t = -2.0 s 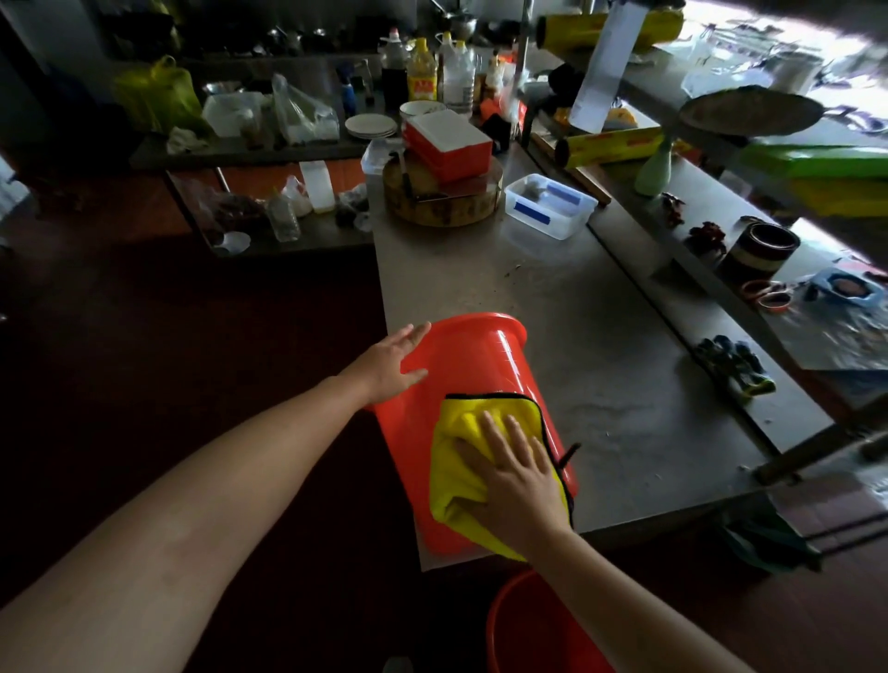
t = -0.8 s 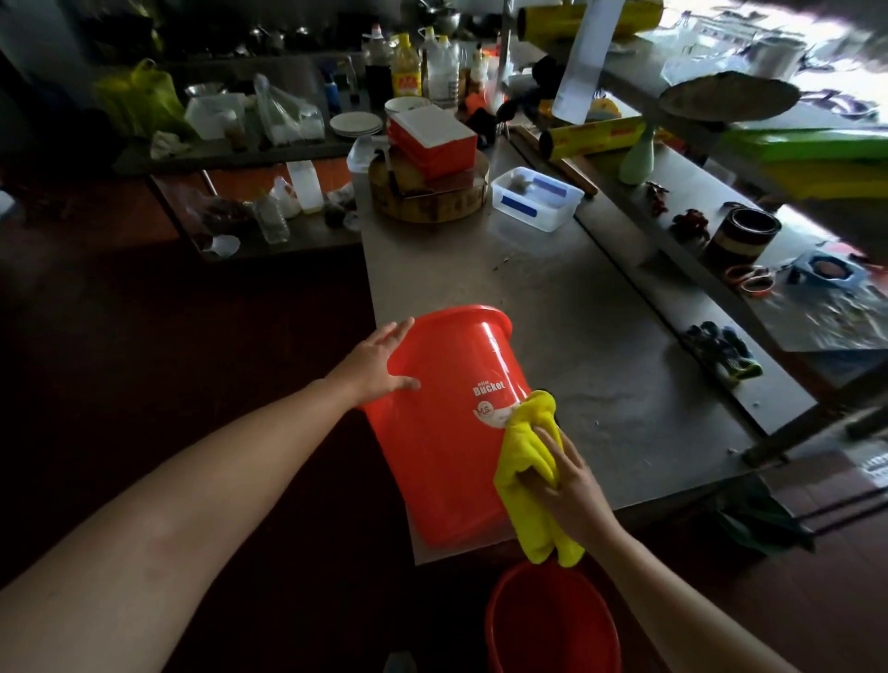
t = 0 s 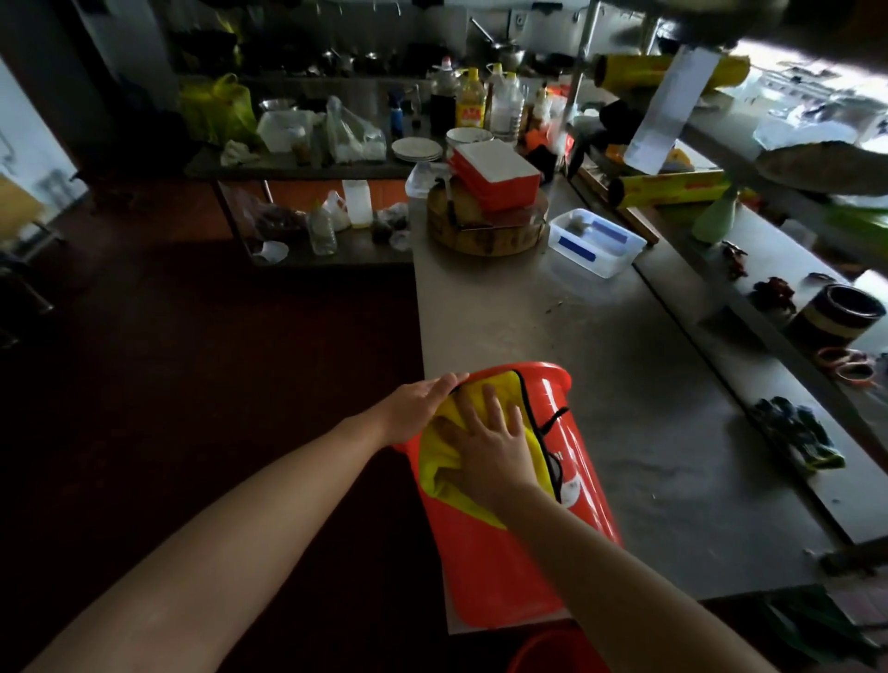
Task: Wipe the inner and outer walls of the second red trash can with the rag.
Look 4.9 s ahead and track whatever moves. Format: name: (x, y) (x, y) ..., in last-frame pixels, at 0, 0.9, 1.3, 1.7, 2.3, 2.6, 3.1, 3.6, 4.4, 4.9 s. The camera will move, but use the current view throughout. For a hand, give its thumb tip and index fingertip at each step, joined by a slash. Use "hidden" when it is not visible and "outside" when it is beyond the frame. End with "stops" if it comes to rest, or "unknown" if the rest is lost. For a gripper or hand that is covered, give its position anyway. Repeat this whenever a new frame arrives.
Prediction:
red plastic bucket with wire handle: (502, 493) (504, 490) (497, 489) (504, 490) (477, 489) (476, 498) (460, 507) (479, 504) (606, 563) (585, 552)
yellow rag with black trim: (486, 447) (513, 446) (538, 538) (535, 541) (528, 535) (534, 553) (490, 475) (534, 569) (626, 529) (587, 515)
left hand: (457, 372)/(470, 374) (443, 412)/(459, 376) (430, 415)/(449, 383) (479, 376)/(492, 360) (449, 387)/(461, 371) (447, 388)/(458, 372) (416, 399)/(435, 382) (499, 382)/(494, 365) (547, 431)/(563, 421) (534, 421)/(554, 403)
right hand: (437, 471)/(436, 413) (468, 456)/(475, 396) (490, 573)/(497, 495) (488, 577)/(491, 497) (486, 569)/(494, 490) (499, 586)/(502, 507) (455, 491)/(466, 424) (499, 595)/(514, 520) (575, 537)/(589, 465) (538, 521)/(545, 454)

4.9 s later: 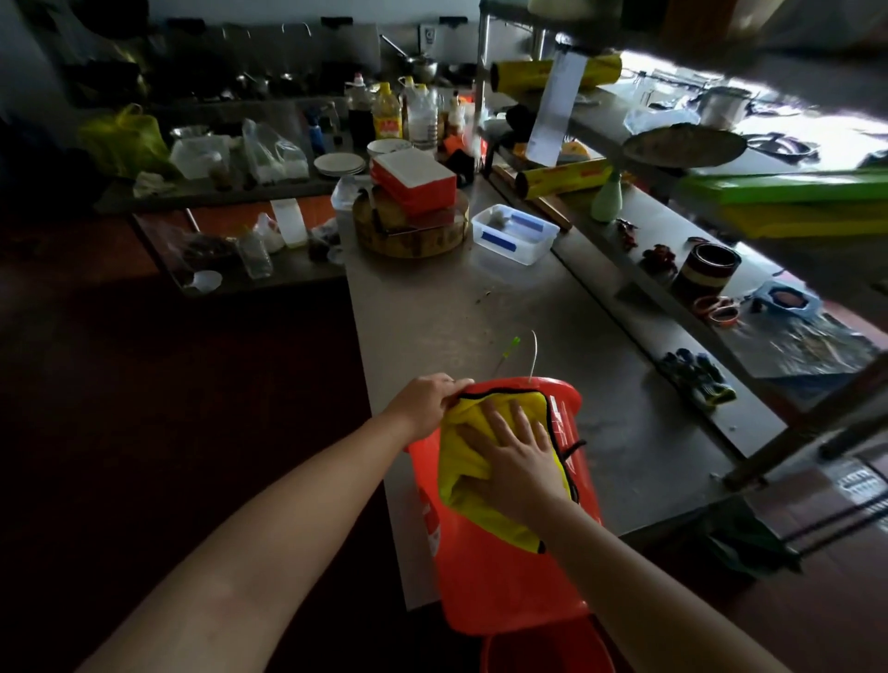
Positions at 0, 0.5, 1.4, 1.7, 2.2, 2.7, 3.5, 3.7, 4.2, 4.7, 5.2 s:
red plastic bucket with wire handle: (505, 500) (506, 499) (499, 500) (495, 500) (491, 499) (491, 498) (498, 491) (504, 492) (498, 491) (486, 488) (476, 489)
yellow rag with black trim: (502, 466) (565, 462) (560, 492) (540, 485) (526, 509) (502, 520) (571, 518) (540, 529) (557, 532) (492, 545) (448, 476)
left hand: (451, 394)/(468, 375) (451, 393)/(456, 390) (439, 392)/(436, 401) (458, 388)/(489, 370) (438, 391)/(480, 373) (434, 393)/(476, 371) (442, 392)/(485, 367) (452, 390)/(491, 366) (441, 393)/(484, 370) (419, 400)/(439, 399) (417, 398)/(439, 378)
right hand: (460, 479)/(462, 420) (542, 444)/(556, 403) (532, 481)/(548, 432) (510, 482)/(528, 429) (484, 535)/(495, 462) (447, 564)/(454, 486) (548, 525)/(565, 471) (490, 587)/(494, 503) (533, 568)/(538, 496) (465, 635)/(445, 549) (414, 530)/(401, 465)

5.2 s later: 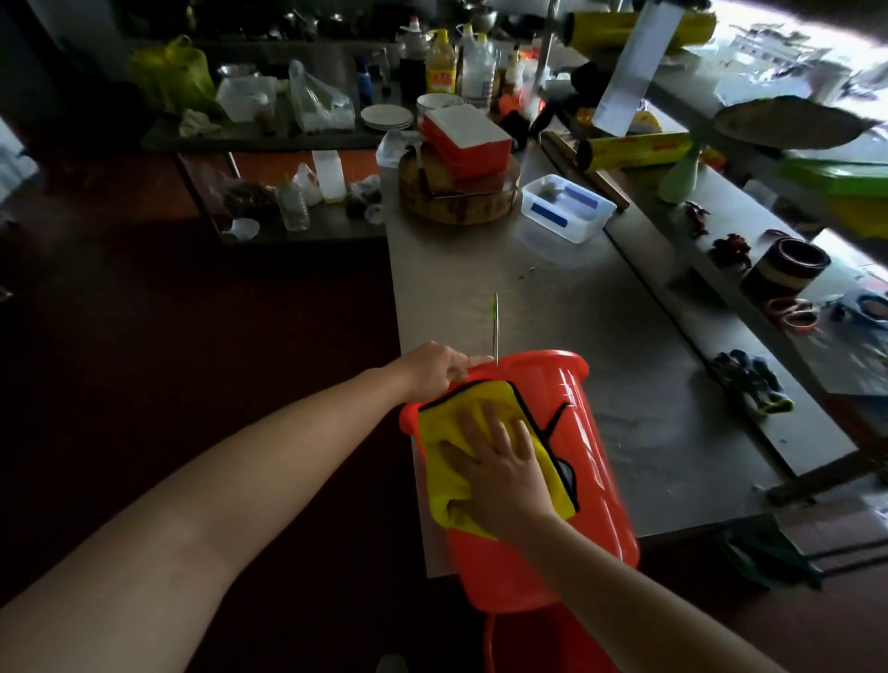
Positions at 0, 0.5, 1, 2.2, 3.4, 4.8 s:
red plastic bucket with wire handle: (516, 475) (513, 476) (511, 477) (500, 470) (485, 476) (540, 497)
yellow rag with black trim: (488, 458) (524, 509) (534, 495) (542, 520) (532, 530) (556, 476)
left hand: (462, 373)/(487, 356) (445, 383)/(462, 374) (435, 383)/(453, 383) (445, 367)/(488, 344) (461, 368)/(475, 337) (457, 397)/(475, 390)
right hand: (449, 507)/(440, 441) (478, 564)/(473, 482) (487, 539)/(488, 461) (496, 568)/(499, 483) (486, 573)/(491, 488) (513, 512)/(509, 435)

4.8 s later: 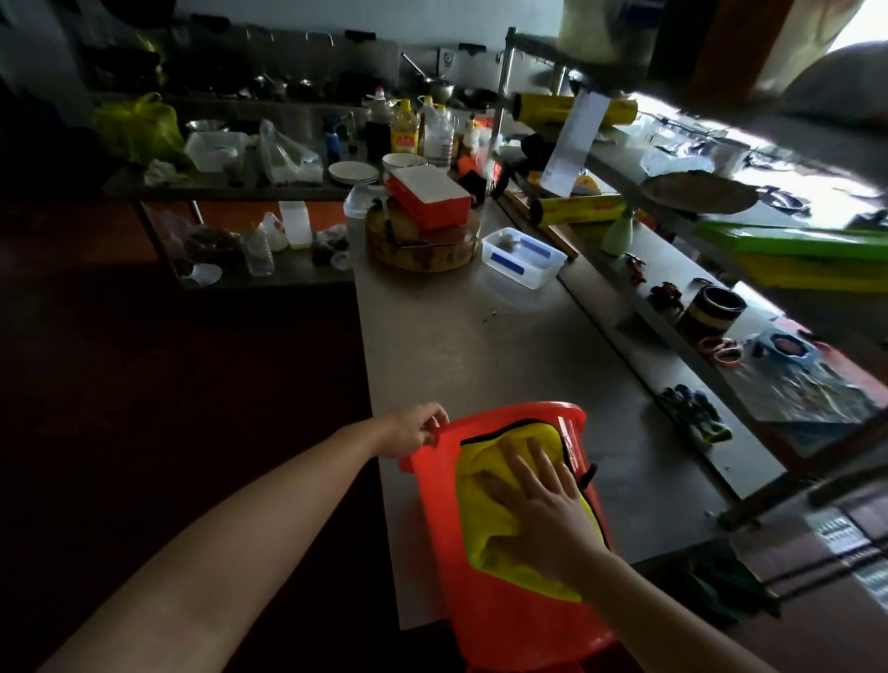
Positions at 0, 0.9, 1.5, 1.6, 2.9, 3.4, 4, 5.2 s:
red plastic bucket with wire handle: (511, 530) (518, 542) (531, 539) (529, 539) (538, 540) (546, 538) (543, 537) (536, 531)
yellow rag with black trim: (524, 508) (548, 489) (515, 532) (504, 537) (582, 523) (562, 560) (617, 568) (591, 603)
left hand: (428, 436)/(445, 429) (498, 415)/(509, 402) (501, 418)/(512, 405) (500, 420)/(510, 405) (467, 517)/(481, 414) (464, 516)/(482, 415) (473, 516)/(491, 416) (465, 433)/(497, 404)
right hand: (485, 547)/(479, 471) (524, 509)/(524, 443) (472, 586)/(463, 509) (470, 598)/(457, 523) (560, 550)/(567, 478) (515, 628)/(513, 538) (602, 583)/(619, 524) (560, 668)/(554, 571)

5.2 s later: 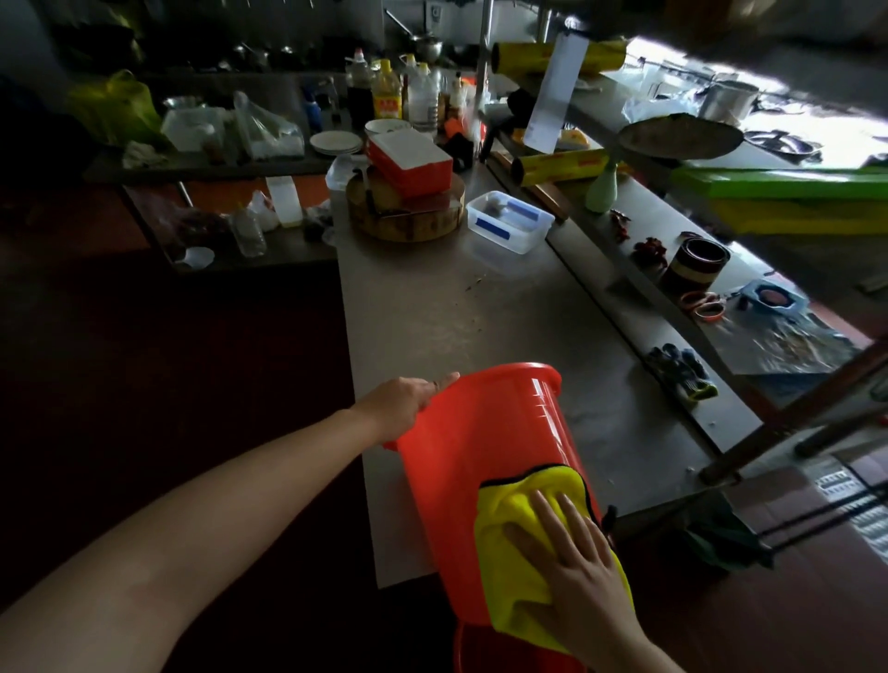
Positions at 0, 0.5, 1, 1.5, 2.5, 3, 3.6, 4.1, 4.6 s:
red plastic bucket with wire handle: (493, 488) (479, 493) (486, 491) (464, 499) (467, 511) (466, 494) (465, 483) (466, 479) (463, 489)
yellow rag with black trim: (544, 555) (492, 445) (524, 539) (475, 440) (490, 502) (477, 436) (516, 439) (459, 463) (515, 470)
left hand: (425, 397)/(457, 366) (405, 410)/(424, 390) (466, 381)/(475, 363) (441, 380)/(451, 370) (472, 385)/(479, 383) (450, 366)/(446, 377) (435, 373)/(445, 361) (434, 371)/(441, 362) (425, 396)/(433, 361)
right hand: (512, 615)/(509, 526) (458, 475)/(456, 411) (484, 595)/(485, 508) (458, 467)/(450, 403) (467, 534)/(465, 462) (450, 465)/(438, 405) (499, 449)/(508, 397) (415, 522)/(411, 445) (491, 488)/(505, 430)

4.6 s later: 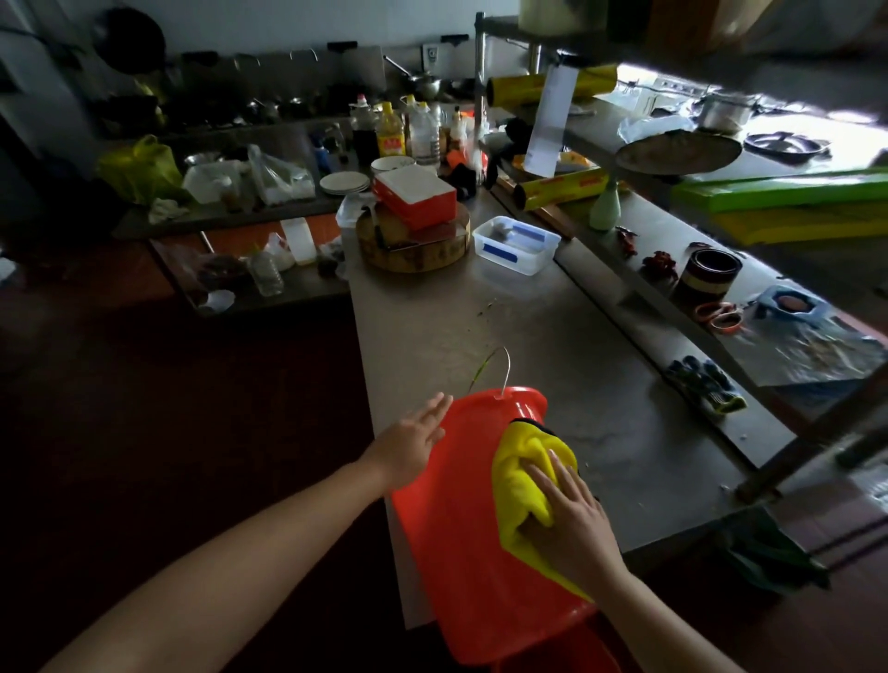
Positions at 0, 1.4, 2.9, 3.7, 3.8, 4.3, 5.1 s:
red plastic bucket with wire handle: (486, 525) (476, 520) (474, 515) (467, 523) (463, 524) (456, 523) (445, 532)
yellow rag with black trim: (537, 502) (496, 538) (479, 496) (496, 491) (489, 468) (520, 577) (466, 471)
left hand: (441, 430)/(447, 395) (438, 406)/(460, 386) (452, 400)/(470, 386) (438, 406)/(458, 390) (423, 408)/(449, 391) (414, 417)/(431, 397) (406, 423)/(416, 402)
right hand: (514, 523)/(524, 461) (466, 613)/(454, 520) (437, 545)/(439, 471) (466, 523)/(468, 454) (460, 490)/(460, 430) (486, 634)/(490, 539) (436, 494)/(436, 433)

